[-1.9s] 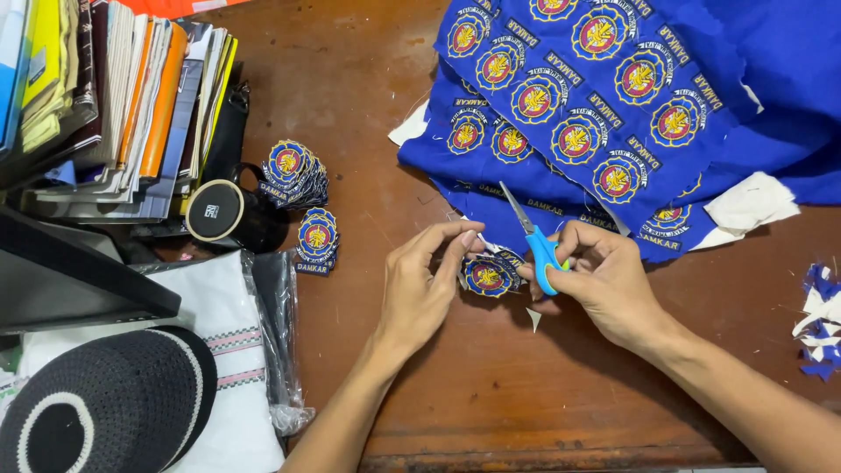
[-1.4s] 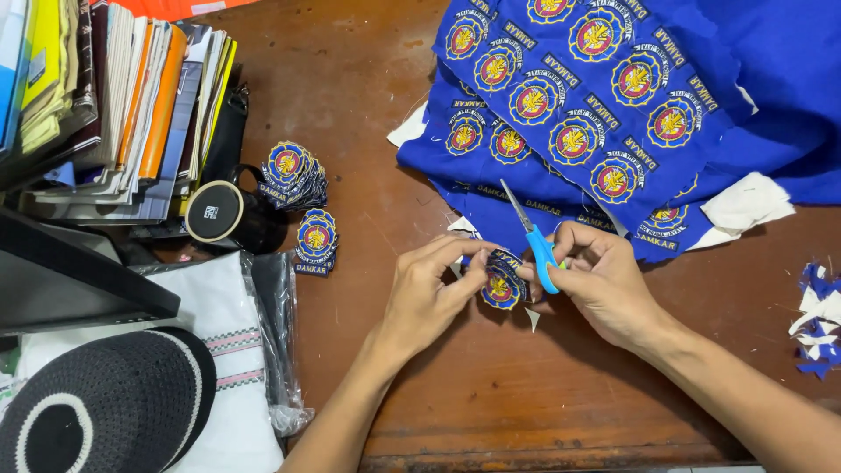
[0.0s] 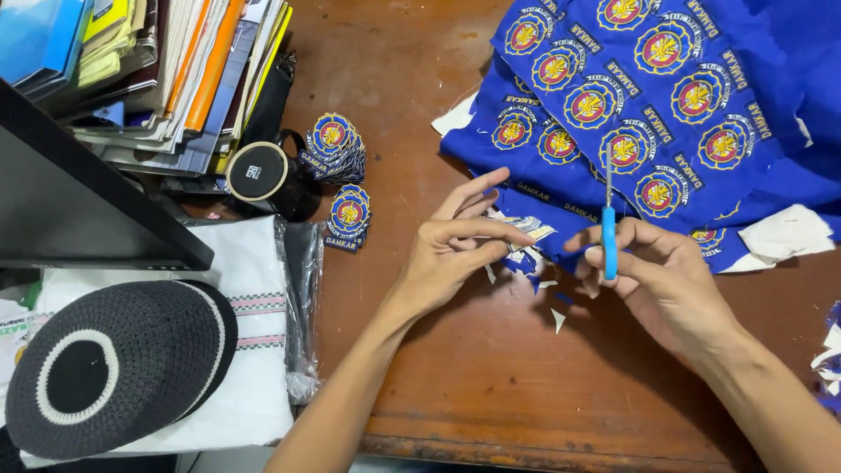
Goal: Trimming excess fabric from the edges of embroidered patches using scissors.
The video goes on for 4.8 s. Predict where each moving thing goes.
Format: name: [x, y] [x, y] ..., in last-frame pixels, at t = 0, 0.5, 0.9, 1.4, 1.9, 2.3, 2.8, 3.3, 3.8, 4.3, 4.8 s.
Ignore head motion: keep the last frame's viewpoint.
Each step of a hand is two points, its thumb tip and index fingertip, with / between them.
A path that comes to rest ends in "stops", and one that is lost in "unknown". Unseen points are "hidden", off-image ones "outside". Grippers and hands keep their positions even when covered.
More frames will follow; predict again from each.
small blue-handled scissors: [608, 218] [590, 236] [595, 229] [553, 262] [545, 276] stops
embroidered DAMKAR emblem patch: [510, 233] [545, 264] [515, 265] [475, 226] [476, 227] [478, 229] stops
left hand: [505, 245]/[524, 236] [540, 278]/[518, 188] [551, 266]/[537, 258] [513, 226]/[496, 213] [517, 234]/[501, 212] [517, 239]/[502, 214] stops
right hand: [593, 258]/[620, 261] [585, 277]/[610, 260] [575, 264]/[584, 261] [539, 306]/[552, 303] [538, 324]/[554, 309] [536, 325]/[552, 312] stops

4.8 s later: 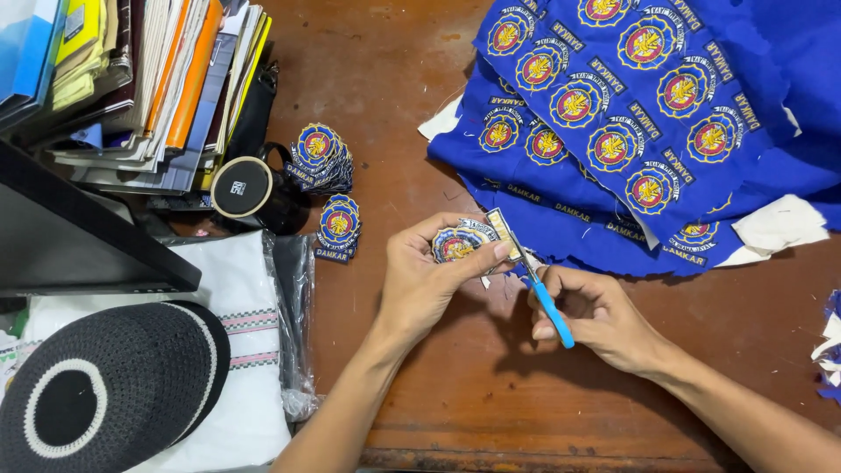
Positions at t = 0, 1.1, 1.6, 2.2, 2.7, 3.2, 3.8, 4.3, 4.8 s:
embroidered DAMKAR emblem patch: [469, 243] [471, 254] [476, 258] [476, 259] [477, 258] [476, 260] [475, 262] [477, 264] [483, 266]
left hand: [506, 249]/[489, 226] [510, 244]/[497, 234] [514, 253]/[501, 240] [515, 251]/[503, 240] [515, 252]/[503, 243] [503, 248]/[493, 236] [507, 250]/[493, 234] [510, 254]/[496, 237] [512, 254]/[502, 241]

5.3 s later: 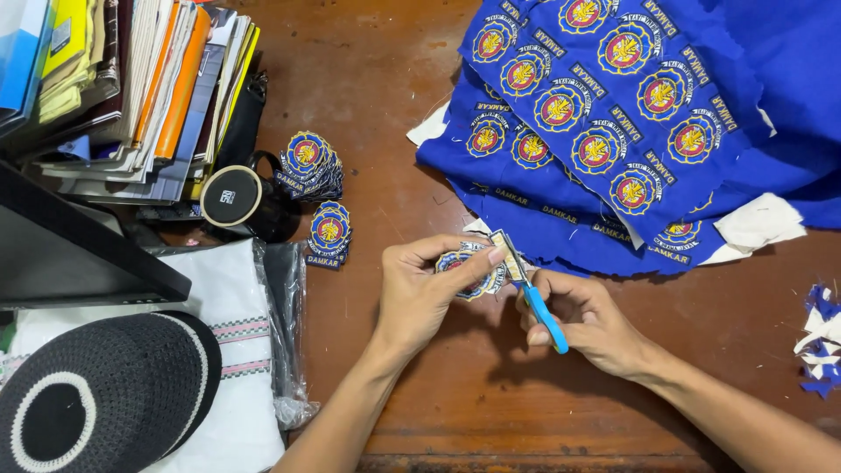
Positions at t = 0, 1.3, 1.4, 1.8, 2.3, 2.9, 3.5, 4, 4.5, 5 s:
small blue-handled scissors: [530, 292] [530, 290] [530, 289] [531, 290] [532, 290] [534, 292] [531, 289] [533, 290] [533, 285] [552, 262]
right hand: [518, 338]/[533, 322] [518, 339]/[538, 326] [517, 338]/[537, 325] [518, 336]/[535, 323] [516, 335]/[535, 323] [522, 338]/[535, 322] [520, 334]/[537, 319] [518, 336]/[538, 321] [515, 326]/[538, 326] [534, 305]/[556, 306]

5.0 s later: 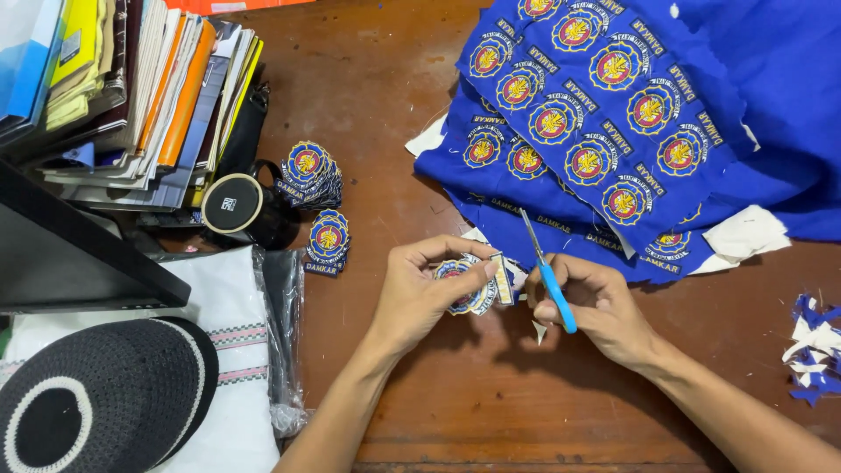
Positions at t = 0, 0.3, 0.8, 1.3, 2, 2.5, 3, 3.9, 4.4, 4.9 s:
small blue-handled scissors: [545, 269] [539, 273] [559, 250] [558, 253] [522, 292] stops
embroidered DAMKAR emblem patch: [470, 284] [478, 302] [500, 264] [497, 246] [453, 229] [461, 232] [462, 233] [458, 231] [456, 227] [450, 224]
left hand: [497, 269]/[490, 248] [516, 311]/[511, 265] [509, 289]/[489, 222] [519, 283]/[516, 249] [483, 248]/[477, 227] [492, 256]/[485, 237] [498, 256]/[488, 236] [492, 255]/[483, 234] [490, 253]/[484, 231] [481, 248]/[474, 230]
right hand: [528, 312]/[550, 313] [519, 307]/[553, 301] [537, 283]/[570, 285] [533, 286]/[561, 288] [516, 339]/[528, 328] [511, 335]/[526, 333] [512, 335]/[528, 333] [510, 331]/[529, 335] [513, 327]/[531, 332] [506, 337]/[531, 338]

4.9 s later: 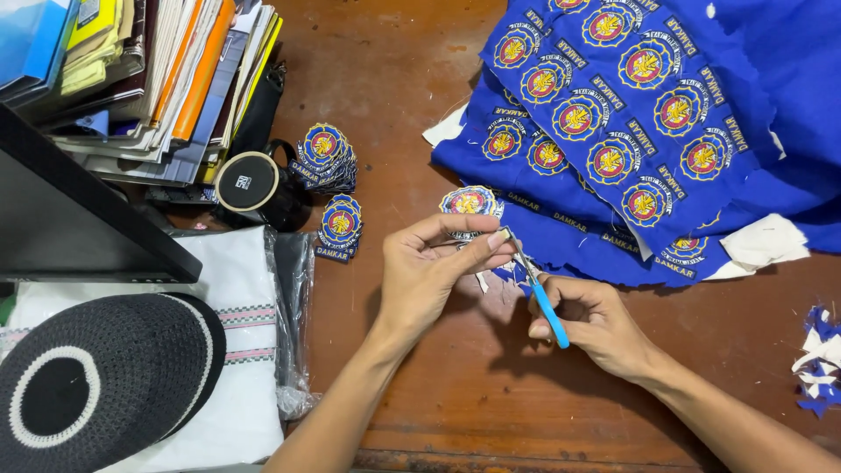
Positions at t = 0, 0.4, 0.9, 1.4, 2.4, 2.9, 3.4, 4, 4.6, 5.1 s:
small blue-handled scissors: [537, 286] [536, 285] [536, 282] [562, 252] [604, 228] [600, 228] [590, 226] [641, 199] [607, 218] [560, 273]
embroidered DAMKAR emblem patch: [473, 214] [472, 214] [471, 213] [468, 194] [492, 217] [518, 236] [550, 265] [542, 250] [527, 233] [486, 209]
left hand: [504, 240]/[497, 221] [503, 239]/[496, 223] [502, 238]/[495, 220] [504, 245]/[501, 201] [496, 240]/[515, 220] [512, 259]/[518, 235] [539, 294]/[523, 198] [522, 256]/[517, 243] [515, 251]/[499, 236] [470, 225]/[464, 200]
right hand: [521, 331]/[546, 334] [521, 329]/[547, 334] [520, 325]/[546, 334] [538, 292]/[557, 303] [577, 265]/[602, 264] [570, 264]/[591, 267] [575, 263]/[601, 257] [610, 234]/[618, 236] [582, 258]/[586, 255] [560, 318]/[575, 310]

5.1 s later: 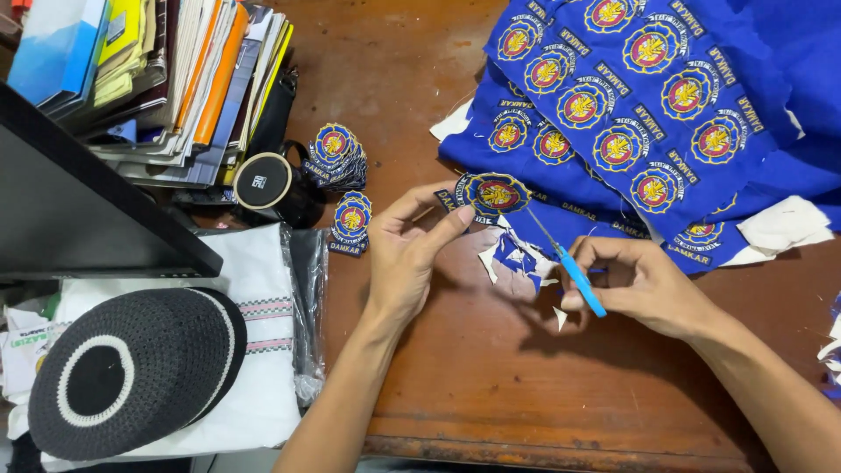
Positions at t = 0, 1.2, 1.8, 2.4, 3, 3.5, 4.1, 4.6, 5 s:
small blue-handled scissors: [565, 259] [550, 279] stops
embroidered DAMKAR emblem patch: [486, 197] [513, 211] [515, 214] [528, 225] [533, 230] stops
left hand: [471, 213]/[465, 189] [489, 227]/[479, 194] [490, 229]/[484, 197] [503, 238]/[495, 212] [505, 244]/[497, 220] [508, 242]/[498, 218] [507, 244]/[498, 219] [502, 242]/[496, 218] [501, 241]/[498, 218]
right hand: [565, 304]/[581, 295] [554, 323]/[586, 317] [562, 334]/[584, 327] [566, 336]/[580, 325] [564, 335]/[579, 322] [562, 335]/[580, 318] [557, 333]/[588, 317] [557, 338]/[586, 321] [556, 335]/[592, 316]

